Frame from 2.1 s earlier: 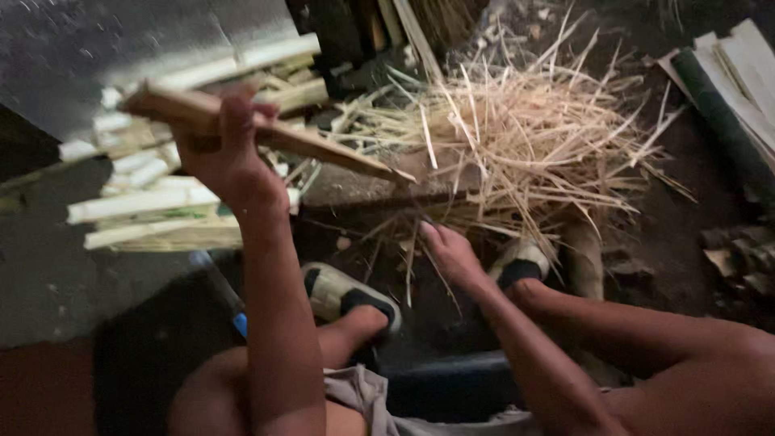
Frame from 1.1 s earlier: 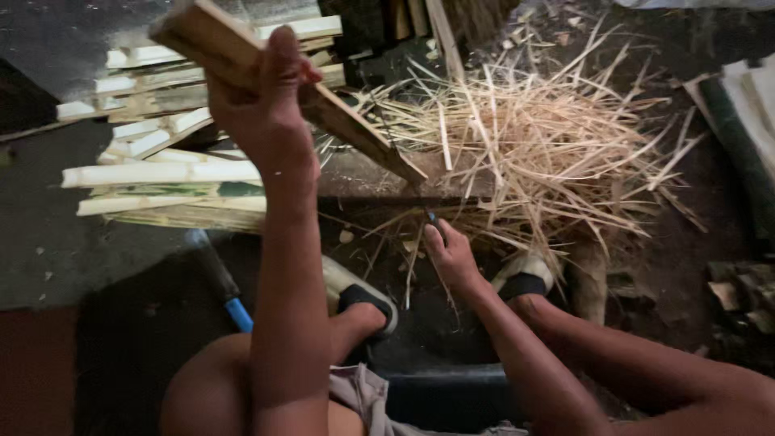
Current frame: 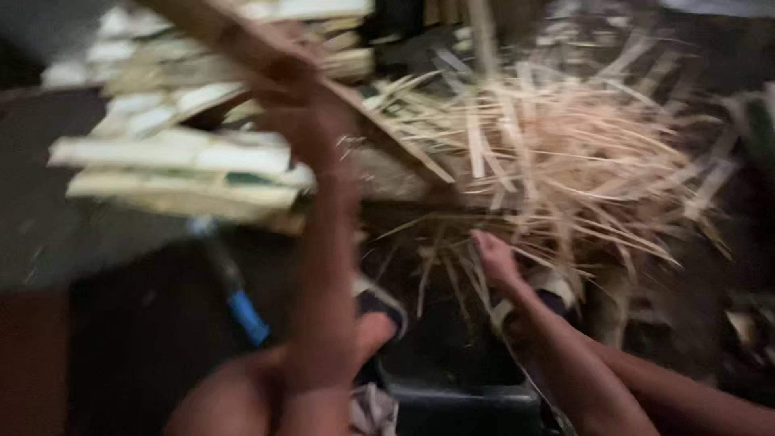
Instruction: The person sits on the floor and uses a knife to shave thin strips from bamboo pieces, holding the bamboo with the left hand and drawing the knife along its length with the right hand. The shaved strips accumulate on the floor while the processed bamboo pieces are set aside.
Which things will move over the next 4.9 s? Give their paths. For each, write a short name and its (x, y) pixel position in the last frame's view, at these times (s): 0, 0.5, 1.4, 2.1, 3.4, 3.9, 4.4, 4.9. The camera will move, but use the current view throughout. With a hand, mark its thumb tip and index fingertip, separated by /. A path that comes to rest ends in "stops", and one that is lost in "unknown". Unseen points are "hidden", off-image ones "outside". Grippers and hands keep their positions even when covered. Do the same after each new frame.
black-handled long knife: (467, 206) (470, 192) (478, 198) (518, 212) (446, 291) (451, 261) (355, 216) (480, 222)
split bamboo slat with green-streaked back: (309, 87) (52, 85) (334, 325) stops
wide split bamboo slat with pale inside: (200, 73) (200, 73) (200, 73) (305, 4) (550, 353) (516, 323) (460, 267) (446, 249)
left hand: (320, 64)/(303, 80) (256, 137)/(226, 150) (308, 50)/(297, 65) (374, 33)/(383, 38) (431, 335)/(382, 306) (413, 315)/(364, 288) (347, 270)/(300, 206) (333, 263)/(315, 219)
right hand: (474, 233)/(473, 230) (478, 241)/(476, 258) (478, 241)/(473, 245) (491, 240)/(492, 251) (481, 383)/(496, 348) (466, 344)/(487, 325) (451, 325)/(468, 308) (465, 270)/(475, 257)

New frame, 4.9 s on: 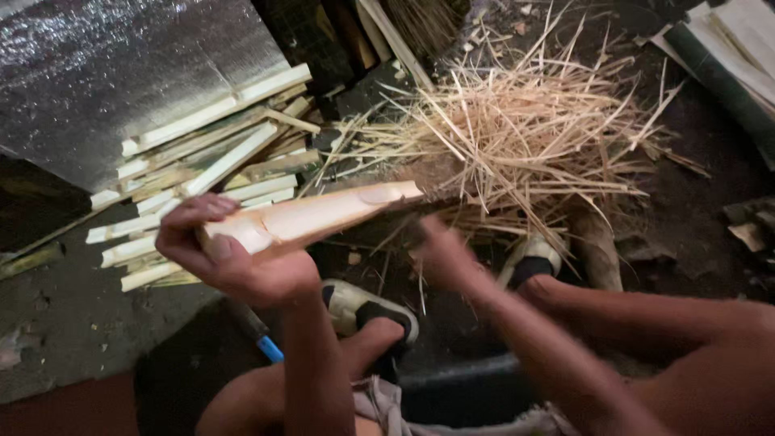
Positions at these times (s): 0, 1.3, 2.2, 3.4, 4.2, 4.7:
black-handled long knife: (406, 203) (443, 214) (317, 194) (346, 220) (422, 204) (372, 245)
wide split bamboo slat with pale inside: (312, 216) (286, 212) (328, 227) (279, 221) (257, 205) (326, 228)
left hand: (225, 241)/(209, 221) (148, 231)/(146, 205) (272, 254)/(233, 255) (171, 249)/(136, 246) (99, 216)/(107, 188) (273, 232)/(258, 235)
right hand: (409, 245)/(414, 232) (453, 246)/(458, 236) (375, 288)/(387, 273) (387, 270)/(389, 249) (430, 242)/(439, 241) (413, 291)/(422, 289)

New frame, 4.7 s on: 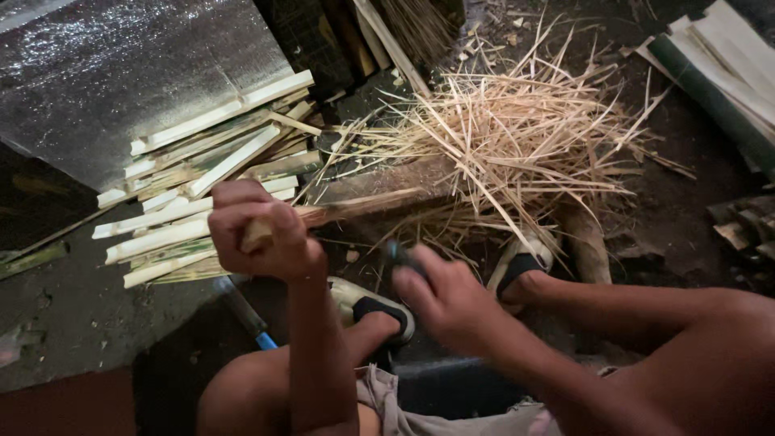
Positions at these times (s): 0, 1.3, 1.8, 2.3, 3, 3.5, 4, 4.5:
black-handled long knife: (369, 233) (384, 239) (411, 213) (389, 215) (364, 233) (272, 228) (292, 247) (354, 229)
wide split bamboo slat with pale inside: (327, 213) (319, 219) (282, 210) (306, 209) (294, 215) (283, 218) (283, 216) (276, 222)
left hand: (282, 208)/(267, 213) (240, 220)/(233, 228) (161, 193)/(154, 210) (232, 197)/(217, 215) (184, 207)/(180, 227) (143, 215)/(141, 231) (175, 223)/(169, 239) (121, 237)/(146, 243)
right hand: (407, 273)/(416, 275) (398, 270)/(410, 264) (422, 230)/(432, 234) (408, 246)/(413, 262) (380, 265)/(391, 271) (368, 295)/(384, 293) (362, 287)/(373, 280) (393, 258)/(403, 262)

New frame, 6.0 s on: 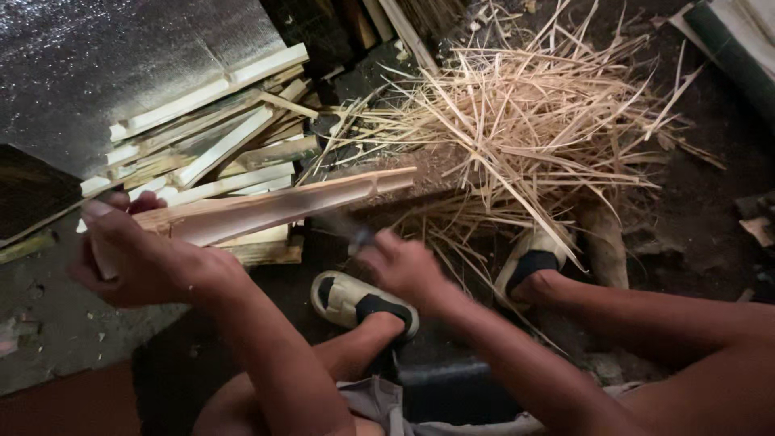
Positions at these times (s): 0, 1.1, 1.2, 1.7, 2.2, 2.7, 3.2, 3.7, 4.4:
black-handled long knife: (343, 225) (357, 248) (328, 179) (378, 213) (312, 195) (435, 203) (352, 229) (370, 207) (386, 198)
wide split bamboo slat with pale inside: (266, 210) (307, 198) (296, 208) (261, 201) (261, 189) (264, 182) (327, 210) (296, 209) (267, 177)
left hand: (100, 213)/(104, 225) (214, 208)/(192, 189) (204, 213)/(184, 194) (139, 205)/(143, 193) (128, 197)/(129, 184) (131, 189)/(139, 179) (291, 220)/(256, 214) (213, 205)/(202, 212) (165, 174)/(147, 181)
right hand: (369, 260)/(377, 250) (366, 281)/(371, 272) (378, 252)/(393, 259) (393, 251)/(403, 256) (392, 264)/(397, 261) (439, 227)/(446, 241) (395, 286)/(402, 288) (388, 246)/(399, 254) (392, 242)/(399, 245)

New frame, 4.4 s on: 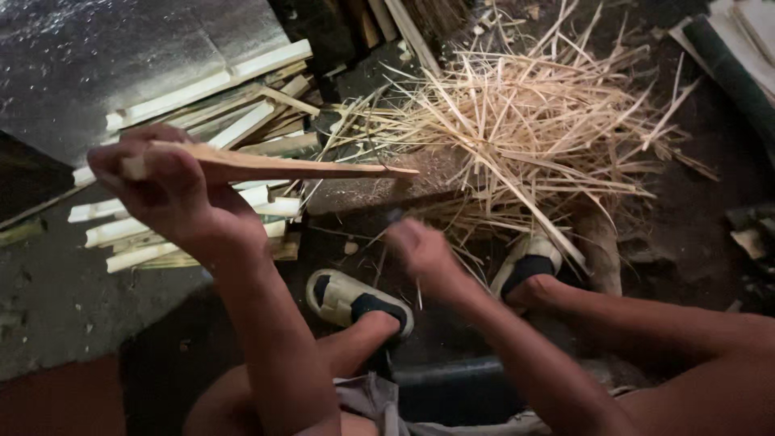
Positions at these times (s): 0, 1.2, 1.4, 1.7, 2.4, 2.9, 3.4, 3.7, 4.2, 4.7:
black-handled long knife: (387, 196) (355, 177) (426, 202) (458, 204) (487, 190) (376, 210) (341, 213) (396, 199) (382, 212) (337, 215)
wide split bamboo slat with pale inside: (272, 168) (272, 132) (267, 133) (290, 146) (290, 137) (281, 214) (257, 208) (259, 209) (261, 212) (258, 198)
left hand: (171, 160)/(151, 167) (173, 102)/(95, 85) (144, 97)/(80, 84) (186, 123)/(120, 130) (340, 130)/(348, 136) (164, 203)/(209, 194) (143, 204)/(187, 206) (135, 200)/(176, 206) (139, 203)/(181, 212) (153, 188)/(187, 201)
right hand: (392, 240)/(398, 244) (401, 240)/(407, 246) (428, 216)/(433, 221) (478, 224)/(477, 227) (485, 229)/(484, 243) (402, 236)/(400, 243) (381, 251)/(391, 254) (408, 220)/(409, 231) (409, 246)/(415, 250) (384, 260)/(390, 252)

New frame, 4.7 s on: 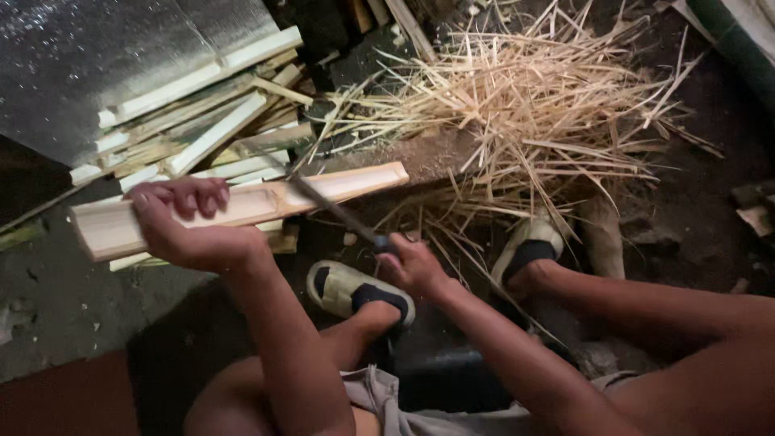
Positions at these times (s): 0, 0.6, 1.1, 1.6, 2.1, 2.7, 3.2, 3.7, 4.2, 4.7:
black-handled long knife: (337, 212) (411, 205) (430, 202) (337, 251) (335, 247) (368, 211) (409, 194) (371, 212) (218, 205) (286, 233)
wide split bamboo slat with pale inside: (248, 203) (248, 207) (256, 211) (277, 238) (273, 236) (263, 225) (253, 215) (261, 211) (275, 204) (248, 220)
left hand: (140, 201)/(177, 211) (124, 203)/(172, 208) (141, 182)/(163, 164) (201, 256)/(209, 260) (189, 239)/(198, 251) (117, 234)/(159, 243) (80, 223)/(127, 233) (92, 216)/(132, 233) (141, 212)/(167, 228) (62, 243)/(112, 236)
right hand: (386, 255)/(393, 246) (429, 240)/(440, 243) (451, 236)/(458, 256) (364, 305)/(374, 300) (363, 289)/(378, 300) (388, 228)/(395, 232) (408, 209)/(416, 217) (406, 239)/(407, 233) (363, 295)/(369, 284) (368, 274)/(383, 270)

